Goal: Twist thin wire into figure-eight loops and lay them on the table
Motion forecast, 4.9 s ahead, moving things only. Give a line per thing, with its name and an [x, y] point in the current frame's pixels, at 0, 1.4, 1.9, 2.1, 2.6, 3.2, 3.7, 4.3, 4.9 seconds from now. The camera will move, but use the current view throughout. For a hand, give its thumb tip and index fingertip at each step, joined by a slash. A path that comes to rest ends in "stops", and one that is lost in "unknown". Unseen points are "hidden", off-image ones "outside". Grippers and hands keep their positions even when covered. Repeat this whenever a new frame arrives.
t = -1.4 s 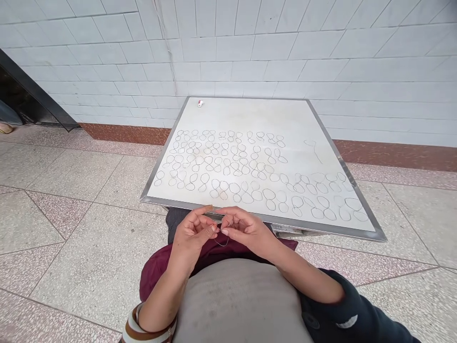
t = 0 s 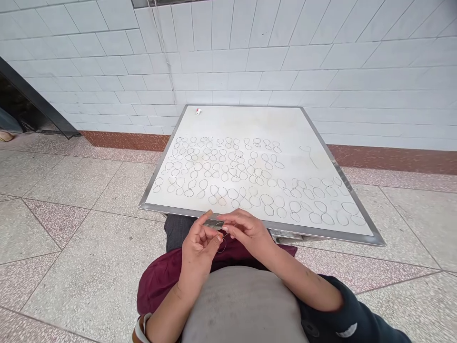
thin wire piece: [223, 233] [226, 248] [231, 250] [229, 249] [229, 244] [232, 244] [228, 241] [223, 240] [210, 226]
left hand: [222, 234]/[211, 212] [223, 235]/[208, 213] [230, 239]/[216, 216] [228, 238]/[215, 215] [226, 237]/[214, 215] [229, 235]/[217, 213] [225, 236]/[211, 212] [222, 237]/[211, 213] [205, 222]/[192, 209]
right hand: [225, 227]/[217, 220] [227, 250]/[213, 233] [236, 238]/[219, 236] [240, 232]/[220, 229] [235, 230]/[226, 229] [234, 223]/[233, 229] [233, 225]/[227, 225] [223, 222]/[219, 222] [209, 237]/[213, 225]

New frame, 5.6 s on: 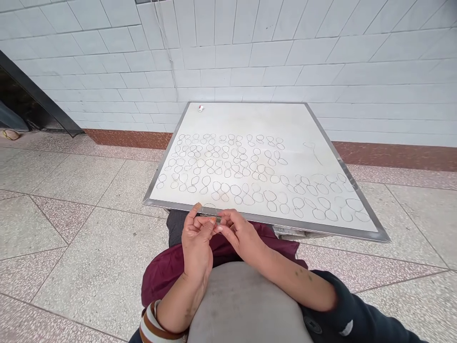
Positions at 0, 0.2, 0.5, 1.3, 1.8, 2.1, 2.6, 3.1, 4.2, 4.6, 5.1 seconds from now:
thin wire piece: [213, 219] [213, 220] [214, 220] [216, 219] [211, 221] [212, 220] [212, 219] [215, 217] [217, 217] [218, 218] [225, 223]
left hand: [212, 217]/[199, 204] [212, 216]/[197, 204] [213, 216]/[200, 203] [215, 220]/[203, 207] [209, 219]/[197, 206] [211, 220]/[199, 207] [212, 222]/[200, 207] [213, 220]/[204, 208] [215, 216]/[207, 206] [215, 217]/[207, 207] [223, 221]/[216, 207]
right hand: [219, 226]/[218, 218] [215, 230]/[215, 223] [215, 230]/[212, 219] [225, 222]/[219, 225] [220, 230]/[217, 225] [220, 233]/[215, 224] [225, 228]/[218, 221] [225, 224]/[220, 217] [227, 219]/[219, 216] [228, 218]/[218, 215] [227, 214]/[225, 218]

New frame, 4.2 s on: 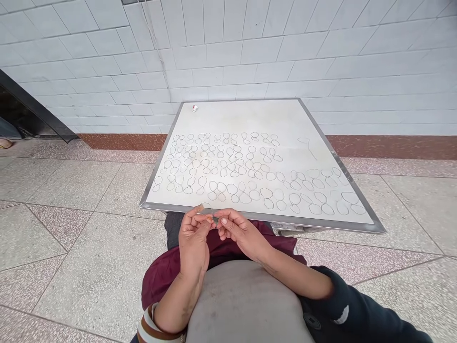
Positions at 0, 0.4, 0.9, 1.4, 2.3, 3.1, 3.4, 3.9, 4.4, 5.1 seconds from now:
thin wire piece: [213, 218] [214, 219] [220, 224] [223, 224] [230, 222] [237, 214] [240, 223] [235, 224] [226, 223] [227, 229]
left hand: [210, 217]/[202, 208] [210, 218]/[202, 209] [218, 223]/[211, 208] [220, 225]/[211, 210] [221, 221]/[213, 208] [223, 219]/[216, 205] [233, 225]/[227, 208] [227, 223]/[224, 214] [220, 221]/[215, 207] [223, 227]/[220, 212]
right hand: [223, 219]/[215, 217] [223, 218]/[214, 216] [222, 215]/[221, 218] [226, 212]/[222, 217] [231, 205]/[230, 209] [247, 196]/[246, 199] [241, 207]/[241, 211] [238, 213]/[237, 217] [231, 223]/[231, 211] [228, 224]/[230, 217]

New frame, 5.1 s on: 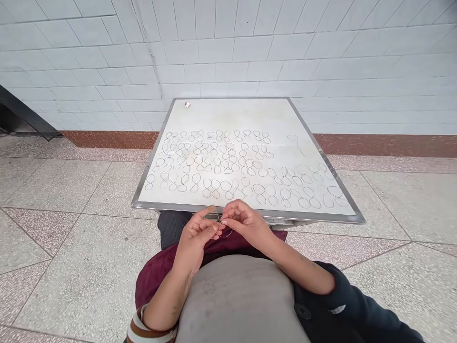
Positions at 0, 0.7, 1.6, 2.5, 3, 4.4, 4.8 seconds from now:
thin wire piece: [223, 226] [222, 224] [223, 229] [212, 224] stops
left hand: [218, 224]/[215, 209] [213, 222]/[213, 209] [217, 226]/[211, 207] [211, 218]/[202, 206] stops
right hand: [223, 221]/[225, 214] [223, 220]/[225, 213] [221, 223]/[223, 216] [213, 228]/[214, 226] [217, 223]/[214, 226] [222, 224]/[219, 227] [220, 227]/[215, 228]

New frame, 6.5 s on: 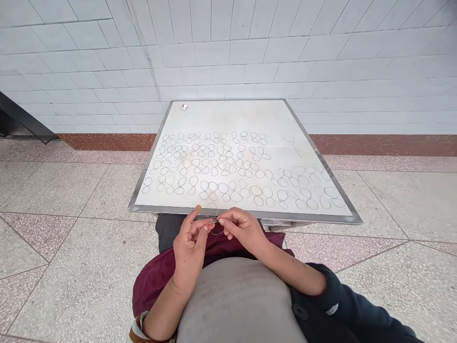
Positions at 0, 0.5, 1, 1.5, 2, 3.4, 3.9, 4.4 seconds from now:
thin wire piece: [215, 222] [214, 226] [216, 233] [216, 234] [219, 229] [222, 232] [222, 233] [222, 239]
left hand: [209, 226]/[199, 208] [209, 226]/[198, 206] [211, 227]/[204, 208] [214, 226]/[207, 208] [213, 226]/[209, 213] [216, 228]/[213, 215] [216, 229]/[214, 215] [216, 232]/[217, 222]
right hand: [219, 221]/[219, 223] [218, 226]/[214, 220] [218, 226]/[215, 226] [216, 225]/[218, 228] [219, 220]/[219, 222] [224, 223]/[226, 227] [223, 227]/[226, 229] [223, 233]/[227, 235]

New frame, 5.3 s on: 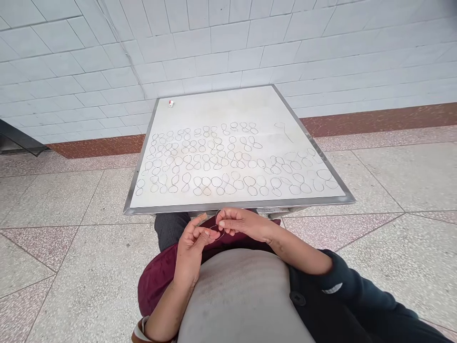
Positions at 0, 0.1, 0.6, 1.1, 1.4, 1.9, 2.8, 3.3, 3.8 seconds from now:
thin wire piece: [216, 231] [216, 230] [217, 230] [216, 227] [215, 225] [213, 223] [210, 218] [209, 218] [201, 217]
left hand: [208, 229]/[205, 216] [207, 229]/[205, 217] [214, 226]/[208, 213] [215, 224]/[208, 212] [213, 223]/[206, 212] [212, 223]/[205, 212] [209, 219]/[202, 209] [206, 220]/[201, 210] [201, 216]/[194, 210]
right hand: [218, 223]/[219, 225] [219, 226]/[218, 224] [217, 228]/[217, 225] [218, 225]/[215, 222] [217, 224]/[213, 218] [216, 222]/[213, 220] [213, 213]/[215, 220] [211, 210]/[213, 216] [205, 223]/[207, 223]

